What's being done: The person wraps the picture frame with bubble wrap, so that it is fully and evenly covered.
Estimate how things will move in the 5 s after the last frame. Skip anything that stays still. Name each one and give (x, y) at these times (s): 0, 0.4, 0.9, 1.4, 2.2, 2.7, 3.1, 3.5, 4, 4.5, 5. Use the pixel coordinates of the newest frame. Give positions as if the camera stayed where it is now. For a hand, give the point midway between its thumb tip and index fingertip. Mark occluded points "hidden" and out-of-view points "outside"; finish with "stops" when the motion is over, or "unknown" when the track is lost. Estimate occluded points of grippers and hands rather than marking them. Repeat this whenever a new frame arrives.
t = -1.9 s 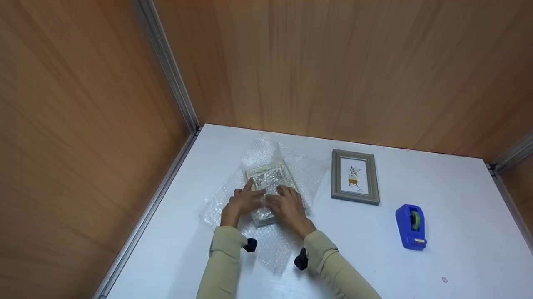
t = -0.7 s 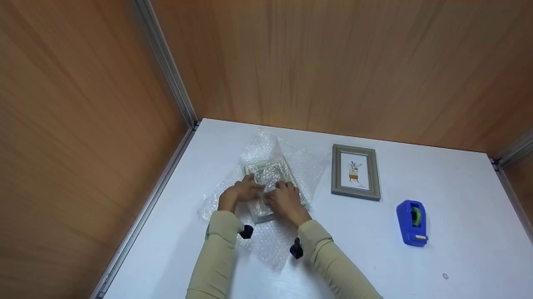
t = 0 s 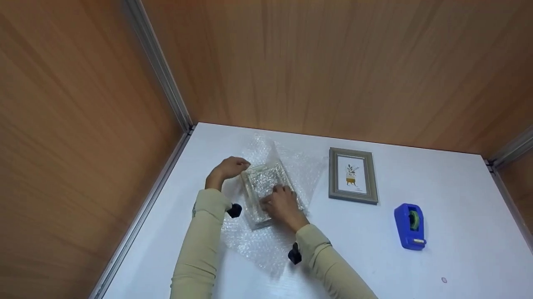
left hand: (246, 165) (239, 150) (243, 149) (243, 146) (257, 146) (260, 149) (261, 158) (262, 172) (261, 181) (260, 187) (260, 188)

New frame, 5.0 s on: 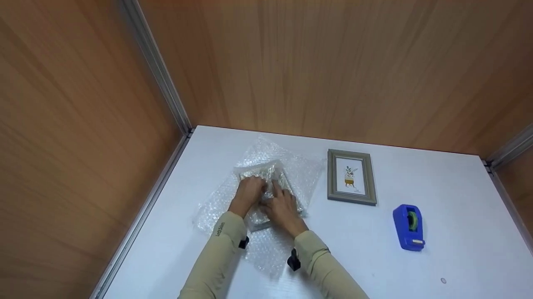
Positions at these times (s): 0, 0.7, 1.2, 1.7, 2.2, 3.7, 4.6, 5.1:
right hand: (257, 205) (257, 205) (256, 203) (259, 202) (264, 204) (355, 224) (413, 234) (413, 238)

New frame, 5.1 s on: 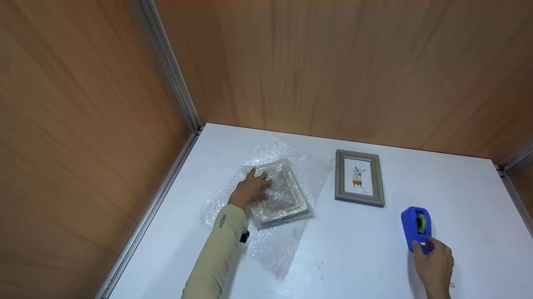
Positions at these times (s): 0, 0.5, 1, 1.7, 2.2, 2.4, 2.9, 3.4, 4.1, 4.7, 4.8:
piece of clear tape: hidden hidden (426, 236) (426, 238) (427, 244) (428, 247) (429, 251) (417, 244) (335, 209) (307, 198) (302, 197)
right hand: (421, 241) (421, 240) (424, 238) (427, 238) (424, 248) (422, 250) (426, 257) (411, 242) (331, 208) (303, 195) (299, 193)

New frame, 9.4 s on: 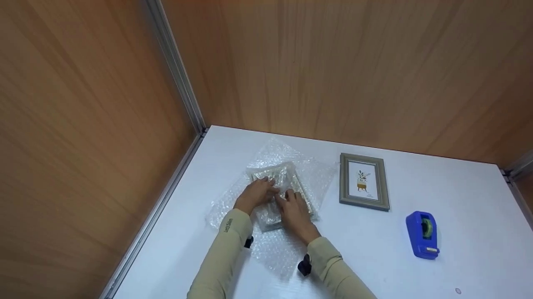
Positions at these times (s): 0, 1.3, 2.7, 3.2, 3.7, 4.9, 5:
left hand: (273, 194) (270, 191) (271, 191) (269, 186) (248, 183) (253, 194) (253, 193)
right hand: (274, 200) (273, 202) (277, 207) (281, 204) (298, 195) (302, 195) (302, 194)

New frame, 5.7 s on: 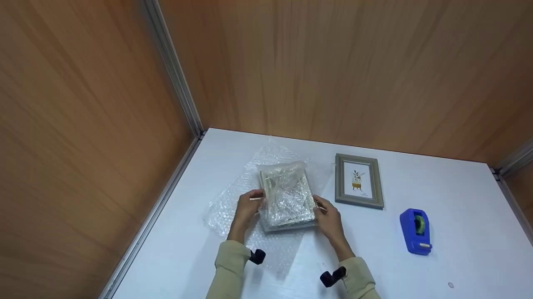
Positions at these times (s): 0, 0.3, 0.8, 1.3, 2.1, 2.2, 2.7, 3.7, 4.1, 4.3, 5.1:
pale ornate picture frame: (287, 197) (296, 198) (308, 206) (324, 214) (341, 226) (347, 231) (359, 240) (365, 250) stops
folded bubble wrap sheet: (287, 195) (296, 197) (308, 204) (324, 212) (341, 225) (347, 229) (359, 239) (365, 249) stops
left hand: (262, 194) (269, 196) (280, 201) (294, 208) (311, 217) (316, 220) (328, 229) (335, 238) unknown
right hand: (310, 201) (320, 205) (333, 214) (348, 226) (366, 244) (372, 249) (387, 260) (394, 268) (396, 270) (396, 270) (403, 246)

